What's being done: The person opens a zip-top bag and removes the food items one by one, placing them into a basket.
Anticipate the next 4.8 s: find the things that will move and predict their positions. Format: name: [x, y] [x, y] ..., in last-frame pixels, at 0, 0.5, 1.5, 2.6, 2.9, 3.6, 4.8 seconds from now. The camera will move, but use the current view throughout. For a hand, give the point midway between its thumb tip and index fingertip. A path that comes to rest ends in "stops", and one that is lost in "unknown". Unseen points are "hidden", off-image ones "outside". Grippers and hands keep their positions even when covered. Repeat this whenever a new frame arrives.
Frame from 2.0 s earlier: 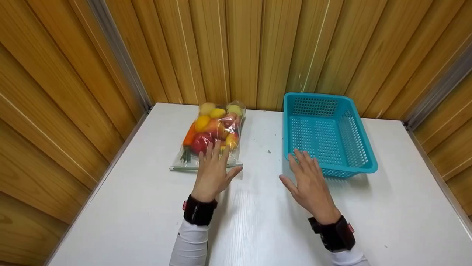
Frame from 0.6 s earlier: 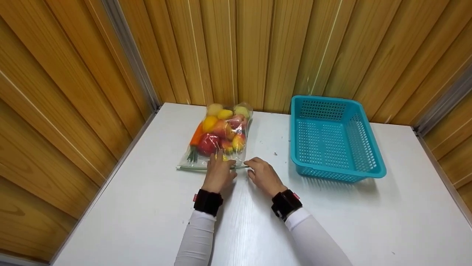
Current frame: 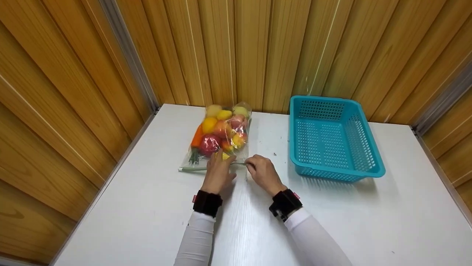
clear zip-top bag of produce: [219, 138] [229, 140] [245, 141] [251, 146] [251, 148] [253, 150] [255, 155]
small yellow fruit: [225, 155] [229, 156] [250, 151] [269, 154] [271, 153] [273, 151] [275, 159]
red bell pepper: [209, 144] [217, 147] [233, 150] [254, 154] [253, 157] [257, 160] [260, 171]
left hand: [239, 168] [224, 161] [228, 154] [259, 162] [253, 172] [245, 159] [249, 168]
right hand: [250, 167] [259, 158] [297, 154] [277, 162] [279, 160] [279, 165] [284, 176]

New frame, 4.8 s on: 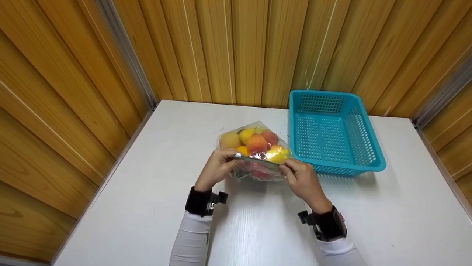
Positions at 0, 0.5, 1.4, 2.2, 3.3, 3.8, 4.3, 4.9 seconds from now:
red bell pepper: [260, 167] [256, 172] [256, 176] [258, 175] [258, 179] [258, 177] [257, 173] [257, 169]
left hand: [249, 163] [250, 170] [253, 176] [256, 176] [260, 175] [258, 172] [257, 169] [254, 164]
right hand: [284, 171] [278, 173] [250, 169] [254, 169] [259, 170] [261, 170] [264, 169] [268, 167]

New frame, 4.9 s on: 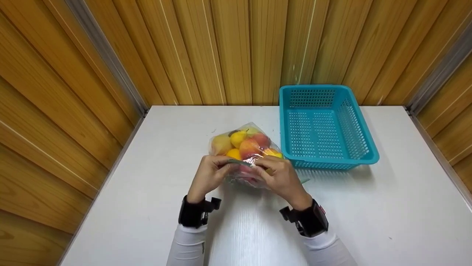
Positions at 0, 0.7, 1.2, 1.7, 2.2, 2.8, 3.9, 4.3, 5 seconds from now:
small yellow fruit: hidden [266, 156] [264, 157] [261, 155] [260, 155] [258, 156] [256, 156] stops
red bell pepper: [247, 171] [246, 168] [244, 167] [242, 164] [240, 164] [238, 163] [236, 161] stops
left hand: [244, 167] [239, 162] [235, 160] [231, 157] [227, 155] [222, 153] [214, 149] [213, 149] [210, 148]
right hand: [258, 168] [262, 167] [262, 167] [264, 165] [266, 164] [268, 163] [272, 162] [274, 161] [278, 159]

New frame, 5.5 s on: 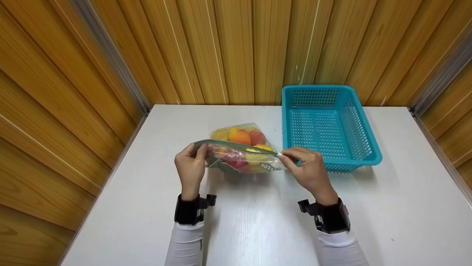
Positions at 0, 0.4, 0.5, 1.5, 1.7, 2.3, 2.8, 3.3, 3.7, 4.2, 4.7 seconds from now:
small yellow fruit: [255, 154] [254, 155] [254, 155] [253, 155] [253, 155] [252, 158] [254, 158] [259, 156] [264, 156] [267, 168] [267, 171]
red bell pepper: [235, 158] [234, 158] [234, 159] [234, 158] [234, 158] [233, 160] [237, 158] [242, 161] [246, 164] [248, 166] [249, 166]
left hand: [212, 147] [210, 146] [210, 147] [209, 146] [210, 146] [209, 146] [216, 147] [229, 150] [234, 153] [235, 157] [236, 161]
right hand: [284, 158] [287, 156] [288, 156] [294, 155] [293, 156] [276, 169] [277, 166] [280, 161] [286, 160] [288, 163] [275, 171]

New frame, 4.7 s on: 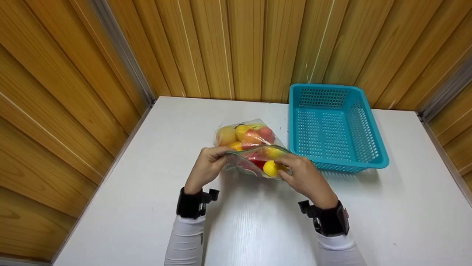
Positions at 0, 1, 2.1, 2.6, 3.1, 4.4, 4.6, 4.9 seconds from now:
small yellow fruit: [271, 168] [270, 173] [272, 168] [288, 155] [312, 140] [305, 151] [307, 152] [305, 148]
right hand: [279, 170] [271, 176] [275, 169] [292, 157] [318, 141] [313, 146] stops

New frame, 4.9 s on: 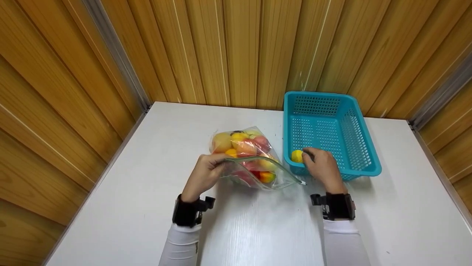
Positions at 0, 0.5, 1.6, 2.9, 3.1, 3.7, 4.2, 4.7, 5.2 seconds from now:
red bell pepper: [249, 176] [249, 175] [250, 171] [248, 179] [248, 179] [248, 176] [254, 175] [263, 173] [278, 168]
left hand: [238, 164] [237, 164] [238, 163] [245, 169] [246, 170] [241, 165] stops
right hand: [307, 154] [302, 153] [259, 174] [243, 174] [245, 174] [247, 172] [257, 177] [270, 175] [287, 170]

